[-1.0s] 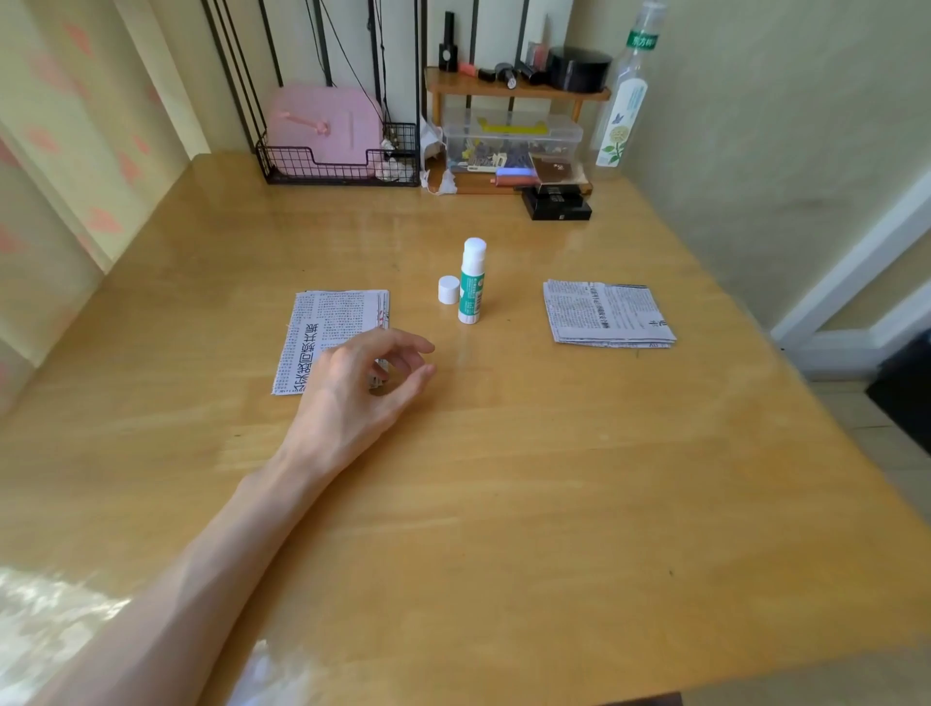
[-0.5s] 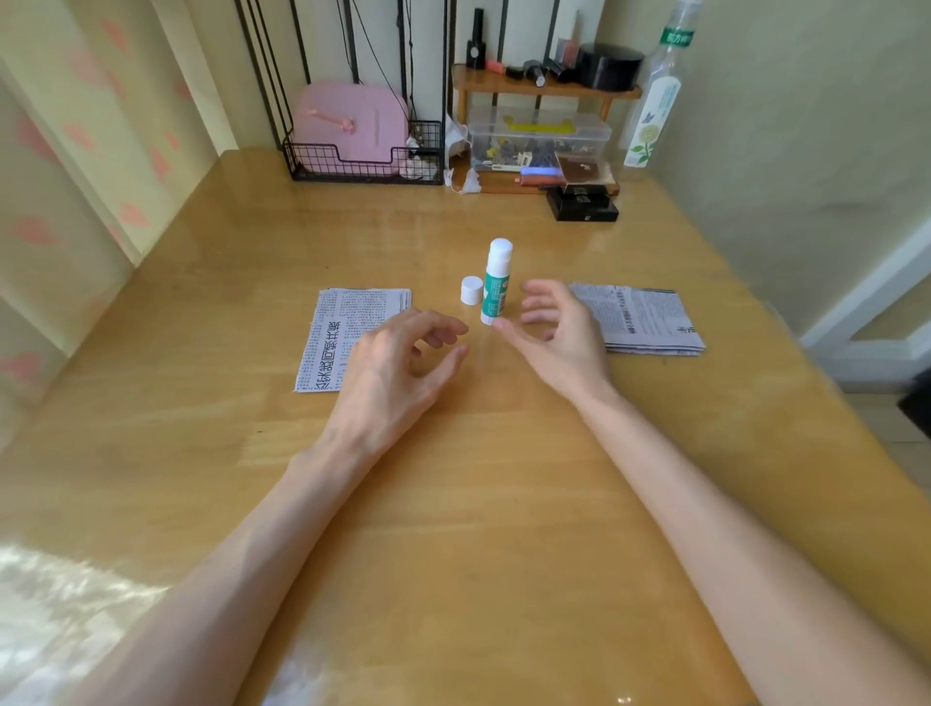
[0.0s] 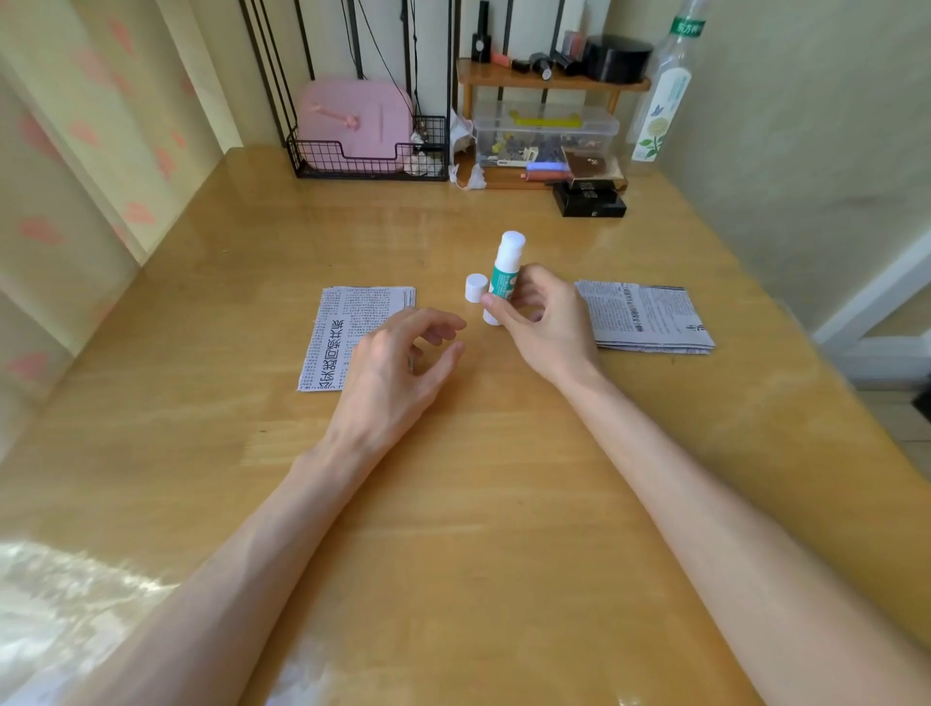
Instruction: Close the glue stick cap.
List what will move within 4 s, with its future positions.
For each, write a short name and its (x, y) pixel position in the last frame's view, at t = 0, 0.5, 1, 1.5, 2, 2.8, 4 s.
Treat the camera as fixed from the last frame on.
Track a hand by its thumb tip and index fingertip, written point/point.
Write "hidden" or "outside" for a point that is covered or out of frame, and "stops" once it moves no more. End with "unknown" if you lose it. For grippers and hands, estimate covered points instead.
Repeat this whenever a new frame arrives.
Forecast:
green and white glue stick: (502, 282) (466, 321) (459, 325) (456, 321) stops
left hand: (456, 344)/(462, 329) (441, 307)/(456, 318) (431, 300)/(446, 298) (433, 301)/(449, 298) (423, 297)/(440, 288) (421, 298)/(436, 284) (424, 305)/(435, 290)
right hand: (485, 297)/(498, 293) (465, 343)/(458, 335) (489, 335)/(465, 347) (464, 356)/(464, 334) (487, 331)/(483, 332) (492, 324)/(469, 336) (472, 357)/(485, 333)

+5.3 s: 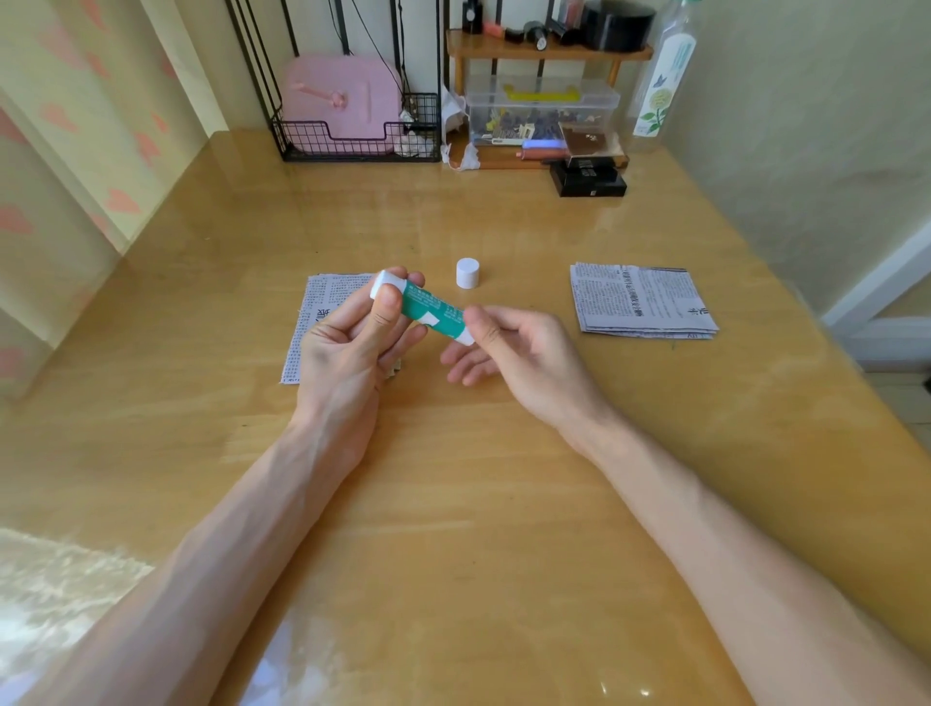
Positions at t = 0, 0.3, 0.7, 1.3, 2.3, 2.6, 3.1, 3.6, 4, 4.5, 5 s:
green and white glue stick: (428, 309) (430, 309) (420, 309) (420, 327) (428, 342) (428, 349) (432, 349) (435, 320) (453, 303) (469, 277) (466, 278)
small white glue cap: (467, 272) (467, 272) (467, 272) (466, 274) (473, 327) (473, 341) (475, 340) (476, 296) (487, 268) (473, 244) (468, 245)
left hand: (389, 289)/(410, 277) (396, 291)/(414, 278) (428, 305)/(435, 291) (455, 328)/(430, 318) (459, 349)/(446, 336) (458, 360)/(445, 343) (459, 356)/(448, 345) (460, 328)/(441, 291) (469, 346)/(431, 270) (474, 369)/(462, 324) (482, 369)/(461, 332)
right hand: (467, 318)/(455, 325) (466, 323)/(462, 321) (453, 326)/(450, 320) (466, 291)/(459, 265) (483, 341)/(480, 307) (483, 352)/(483, 326) (485, 352)/(492, 336) (453, 329)/(462, 295) (452, 314)/(458, 300) (460, 284)/(468, 272) (459, 302)/(481, 250)

